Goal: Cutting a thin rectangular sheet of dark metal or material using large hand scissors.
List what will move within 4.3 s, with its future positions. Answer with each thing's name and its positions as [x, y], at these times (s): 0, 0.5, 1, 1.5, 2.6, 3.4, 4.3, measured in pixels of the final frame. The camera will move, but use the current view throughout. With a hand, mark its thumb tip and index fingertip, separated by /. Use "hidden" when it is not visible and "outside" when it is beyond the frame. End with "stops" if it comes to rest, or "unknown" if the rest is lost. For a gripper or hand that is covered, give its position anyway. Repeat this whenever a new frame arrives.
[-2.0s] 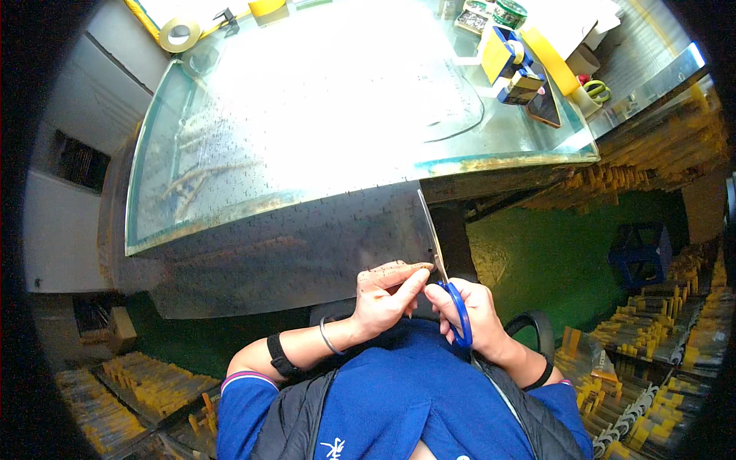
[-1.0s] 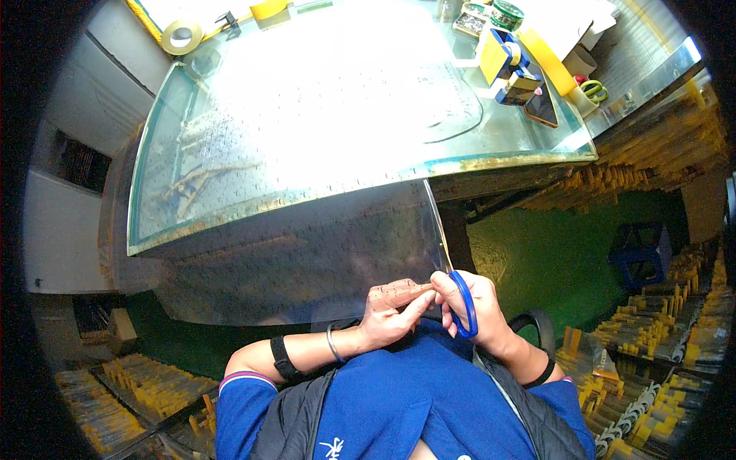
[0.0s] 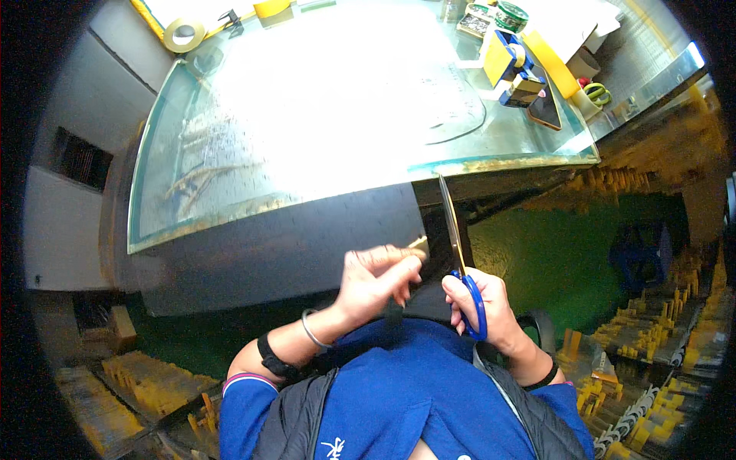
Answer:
blue-handled scissors: [460, 264] [445, 278] [443, 273] [440, 285] [441, 275] [446, 269] [452, 257]
large translucent plastic sheet: [299, 184] [286, 165] [289, 166] [296, 173] [307, 185] [312, 189] [316, 196]
left hand: [415, 263]/[421, 259] [384, 233]/[393, 244] [394, 237]/[399, 247] [405, 243]/[408, 251] [424, 264]/[427, 274] [433, 281]/[434, 293] [445, 302]/[447, 310]
right hand: [444, 282]/[452, 301] [442, 303]/[449, 313] [446, 298]/[453, 317] [425, 306]/[443, 324] [427, 294]/[445, 308] [434, 294]/[443, 303] [431, 271]/[449, 288]

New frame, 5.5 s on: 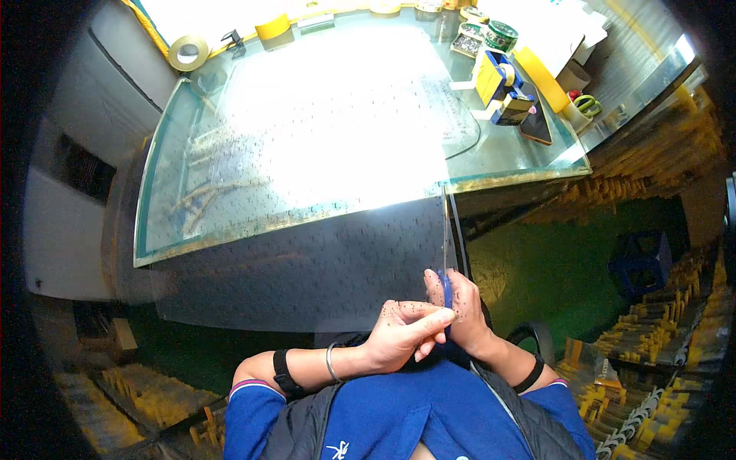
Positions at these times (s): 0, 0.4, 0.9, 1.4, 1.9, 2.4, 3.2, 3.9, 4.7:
blue-handled scissors: [446, 264] [447, 288] [417, 104] [416, 231] [441, 213] [449, 287] [442, 295] stops
large translucent plastic sheet: [320, 207] [309, 203] [245, 184] [285, 140] [283, 160] [308, 172] [309, 173] [305, 187] [305, 202]
left hand: [444, 314]/[454, 318] [429, 301]/[437, 306] [266, 277]/[281, 264] outside/[287, 11] [410, 345]/[410, 335] [408, 238]/[415, 234] [417, 243]/[423, 238] [416, 253]/[421, 250] [417, 276]/[423, 272]
right hand: [426, 278]/[441, 291] [433, 306]/[438, 317] [407, 134]/[419, 111] [383, 273]/[396, 266] [415, 232]/[424, 235] [460, 297]/[433, 328] [436, 301]/[429, 328] [427, 307]/[430, 326] [427, 307]/[433, 328]

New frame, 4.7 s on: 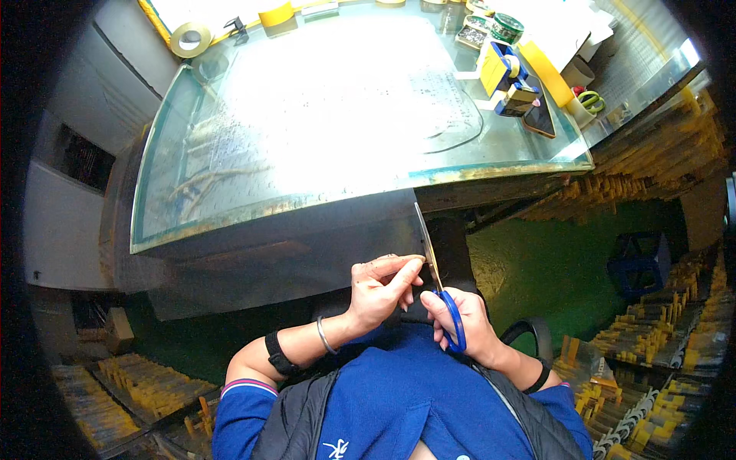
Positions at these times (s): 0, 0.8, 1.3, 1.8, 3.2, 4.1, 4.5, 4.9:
blue-handled scissors: [438, 284] [439, 276] [441, 272] [443, 270] [439, 278] [437, 287] [437, 287] [439, 279]
large translucent plastic sheet: [304, 186] [305, 201] [306, 208] [309, 209] [286, 173] [302, 180] [305, 185] [310, 189]
left hand: [417, 264]/[423, 261] [419, 293]/[427, 287] [421, 302]/[429, 298] [426, 309]/[435, 299] [388, 235]/[394, 248] [409, 244]/[409, 255] [412, 249]/[413, 261] [420, 265]/[424, 268]
right hand: [426, 296]/[432, 319] [428, 288]/[426, 309] [430, 282]/[430, 306] [432, 280]/[433, 307] [438, 304]/[445, 318] [422, 305]/[439, 323] [422, 305]/[438, 323] [422, 297]/[439, 313]

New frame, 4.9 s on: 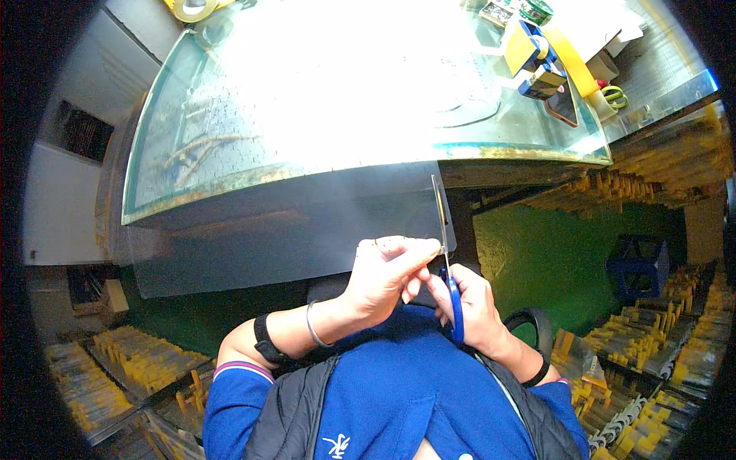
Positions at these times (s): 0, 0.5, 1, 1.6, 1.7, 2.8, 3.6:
blue-handled scissors: [447, 262] [449, 260] [451, 257] [456, 250] [456, 250] [455, 239] [490, 169]
large translucent plastic sheet: [314, 155] [314, 160] [317, 165] [320, 169] [320, 169] [321, 163] [292, 149]
left hand: [430, 246]/[433, 250] [435, 257]/[435, 272] [440, 269]/[438, 281] [447, 282]/[442, 295] [447, 282]/[443, 296] [452, 291]/[456, 300] [419, 275]/[430, 265]
right hand: [429, 281]/[444, 298] [432, 282]/[445, 299] [436, 283]/[444, 295] [439, 271]/[448, 288] [438, 272]/[449, 289] [433, 255]/[449, 269] [435, 205]/[454, 198]

